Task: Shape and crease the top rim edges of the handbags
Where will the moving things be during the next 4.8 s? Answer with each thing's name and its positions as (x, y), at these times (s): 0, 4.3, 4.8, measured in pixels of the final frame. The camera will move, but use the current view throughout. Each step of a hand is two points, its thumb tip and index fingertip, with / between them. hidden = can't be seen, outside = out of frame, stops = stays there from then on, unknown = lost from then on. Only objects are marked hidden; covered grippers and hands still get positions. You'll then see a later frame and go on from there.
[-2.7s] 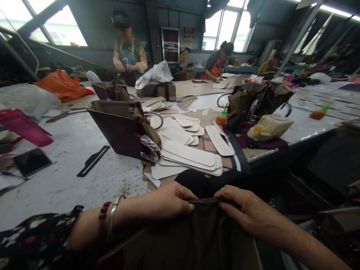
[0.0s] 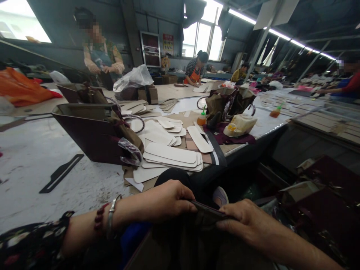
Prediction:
burgundy handbag with olive-brown lining: (194, 244) outside outside
left hand: (194, 209)/(194, 215) (218, 240)/(221, 223) (204, 221)/(195, 221)

